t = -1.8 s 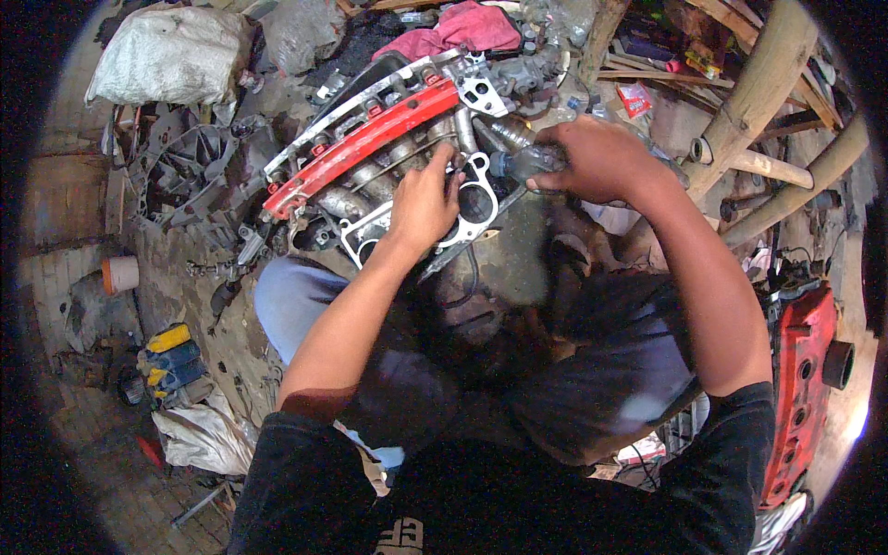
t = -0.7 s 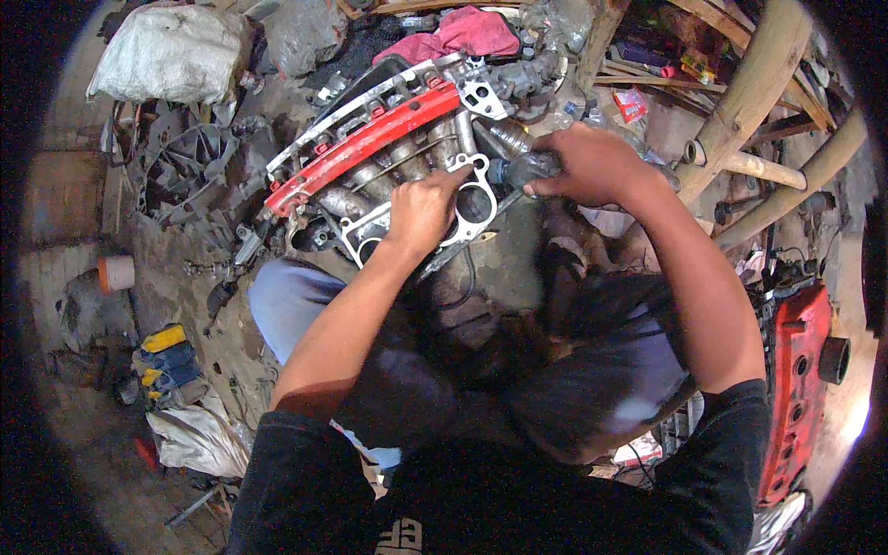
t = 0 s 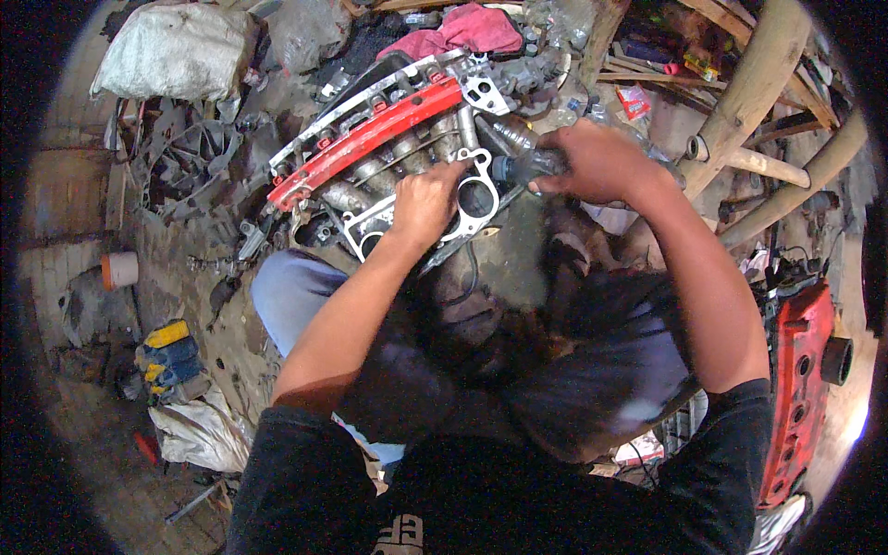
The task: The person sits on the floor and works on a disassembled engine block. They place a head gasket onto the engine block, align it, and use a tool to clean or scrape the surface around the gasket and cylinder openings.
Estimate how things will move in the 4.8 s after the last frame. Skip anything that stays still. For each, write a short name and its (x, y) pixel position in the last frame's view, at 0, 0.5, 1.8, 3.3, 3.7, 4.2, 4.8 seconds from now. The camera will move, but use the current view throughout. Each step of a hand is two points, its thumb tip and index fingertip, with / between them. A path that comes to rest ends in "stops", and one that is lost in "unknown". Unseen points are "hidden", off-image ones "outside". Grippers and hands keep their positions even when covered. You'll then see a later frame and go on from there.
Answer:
plastic bottle with blue cap: (538, 165) (537, 162) (542, 163) (525, 156) (531, 158) (550, 206) (525, 251)
small dark scraping piece: hidden hidden hidden (441, 174) (422, 175) (382, 181) (399, 213)
left hand: (448, 189)/(466, 165) (450, 188)/(462, 165) (459, 198)/(467, 168) (449, 174)/(440, 167) (426, 173)/(423, 165) (395, 182)/(392, 172) (408, 213)/(404, 203)
right hand: (540, 185)/(558, 148) (538, 184)/(555, 148) (539, 184)/(558, 145) (528, 174)/(546, 140) (534, 175)/(545, 136) (561, 230)/(540, 177) (514, 268)/(520, 227)

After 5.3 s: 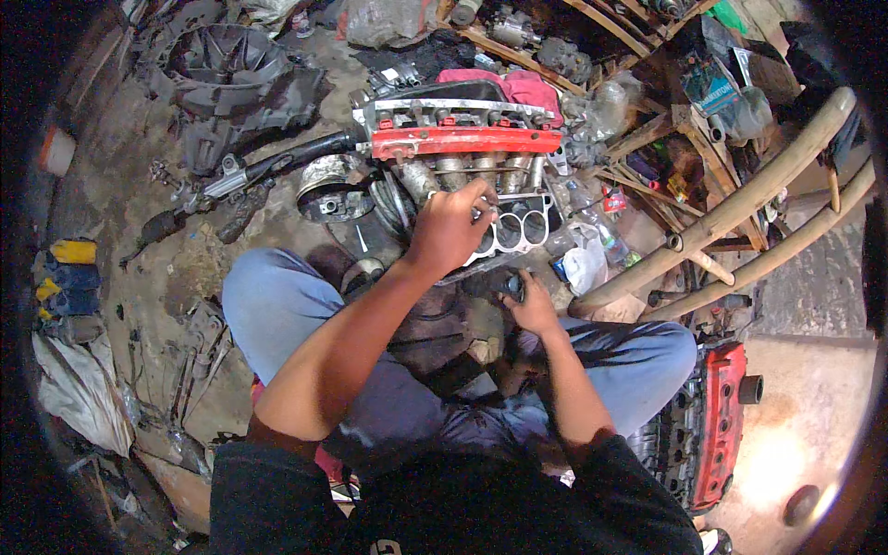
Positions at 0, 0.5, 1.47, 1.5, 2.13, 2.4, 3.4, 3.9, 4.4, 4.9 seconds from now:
small dark scraping piece: (481, 208) (539, 202) (567, 215) (566, 215) (569, 210) (578, 206) (555, 209) (564, 200) (546, 208) (551, 211)
left hand: (492, 214)/(490, 199) (548, 209)/(547, 194) (515, 205)/(499, 192) (515, 205)/(499, 192) (520, 200)/(501, 186) (518, 199)/(499, 185) (553, 218)/(547, 207) (532, 200)/(534, 194) (517, 198)/(516, 192) (518, 197)/(513, 195)
right hand: (503, 298)/(521, 269) (547, 228)/(551, 212) (560, 217)/(563, 209) (560, 222)/(563, 214) (563, 213)/(567, 205) (571, 208)/(576, 212) (559, 208)/(560, 208) (574, 207)/(576, 204) (551, 222)/(553, 212) (556, 220)/(557, 212)

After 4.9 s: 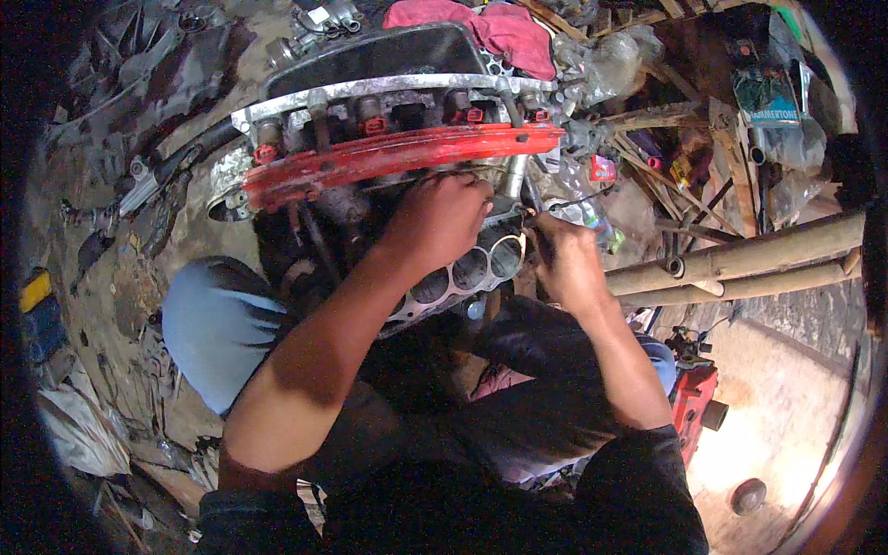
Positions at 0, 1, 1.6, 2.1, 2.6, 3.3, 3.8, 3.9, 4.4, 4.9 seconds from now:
small dark scraping piece: (531, 226) (542, 225) (536, 237) (528, 232) (534, 224) (543, 234) (553, 235) (541, 236) (536, 245) (534, 234)
left hand: (488, 207)/(481, 200) (486, 202)/(478, 197) (490, 199)/(481, 192) (489, 196)/(472, 193) (487, 198)/(469, 197) (488, 207)/(473, 199) (489, 207)/(474, 196) (489, 207)/(473, 198) (473, 201)/(471, 186) (488, 165)/(477, 152)
right hand: (537, 240)/(539, 229) (544, 240)/(547, 228) (528, 249)/(538, 236) (527, 241)/(535, 228) (530, 230)/(534, 218) (537, 231)/(547, 225) (557, 242)/(562, 238) (547, 245)/(552, 236) (537, 248)/(538, 235) (529, 243)/(530, 232)

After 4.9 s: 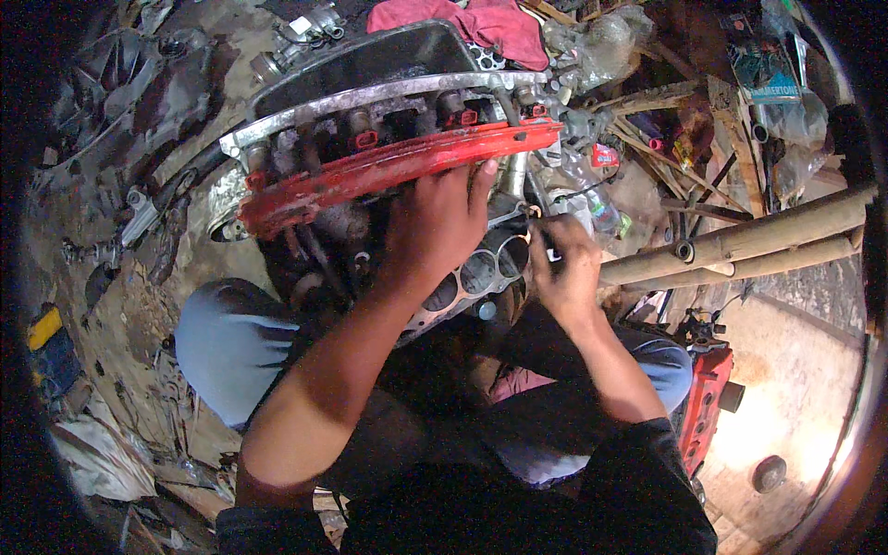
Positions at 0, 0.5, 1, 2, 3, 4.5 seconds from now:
small dark scraping piece: (538, 230) (506, 239) (516, 250) (515, 262) (496, 240) (489, 242)
left hand: (485, 166)/(473, 153) (470, 148)/(469, 180) (471, 160)/(464, 176) (474, 176)/(473, 171) (380, 96)/(506, 160) (396, 155)/(412, 159)
right hand: (534, 240)/(534, 229) (515, 252)/(506, 229) (515, 258)/(515, 248) (515, 263)/(520, 252) (496, 246)/(497, 242) (498, 240)/(498, 231)

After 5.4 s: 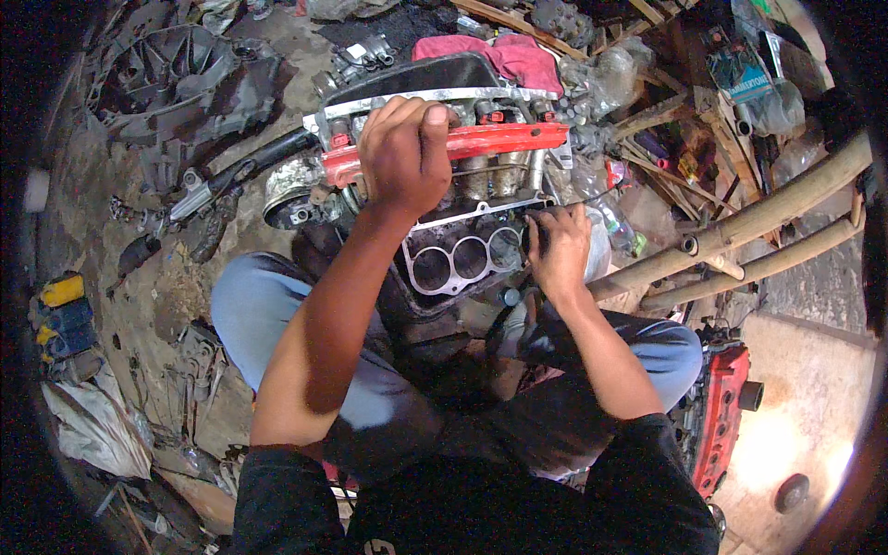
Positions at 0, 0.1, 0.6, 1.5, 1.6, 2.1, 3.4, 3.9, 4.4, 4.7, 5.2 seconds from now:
small dark scraping piece: (529, 221) (521, 228) (507, 222) hidden hidden hidden hidden hidden hidden hidden (420, 241)
left hand: (433, 106)/(447, 122) (433, 108)/(447, 123) (442, 109)/(447, 124) (453, 109)/(447, 121) (452, 110)/(447, 120) (454, 108)/(450, 121) (424, 80)/(425, 112) (419, 82)/(417, 106) (428, 91)/(416, 104) (432, 99)/(421, 107) (435, 91)/(424, 100)
right hand: (526, 229)/(529, 223) (524, 230)/(528, 227) (507, 240)/(505, 225) (496, 236)/(495, 227) (483, 241)/(484, 233) (481, 247)/(481, 232) (449, 248)/(457, 246) (432, 249)/(437, 237) (431, 246)/(430, 234) (432, 257)/(419, 237) (441, 257)/(427, 247)

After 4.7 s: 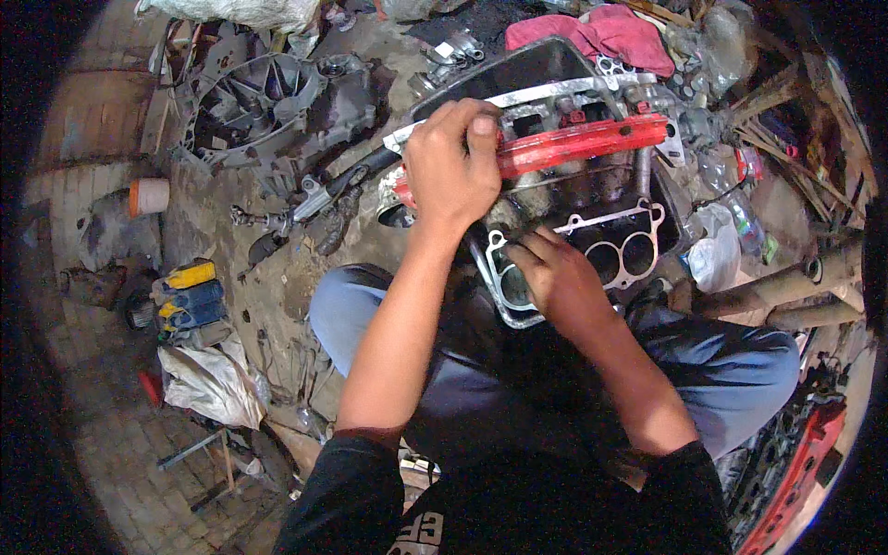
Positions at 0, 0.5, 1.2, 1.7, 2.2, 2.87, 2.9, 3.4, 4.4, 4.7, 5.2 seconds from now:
small dark scraping piece: hidden (517, 250) (510, 249) (506, 243) (508, 245) (508, 252) (507, 252) (503, 257) (500, 261) (503, 253) (506, 244)
left hand: (491, 111)/(490, 116) (491, 101)/(489, 109) (430, 113)/(408, 122) (421, 114)/(405, 124) (415, 114)/(404, 127) (412, 115)/(404, 125) stops

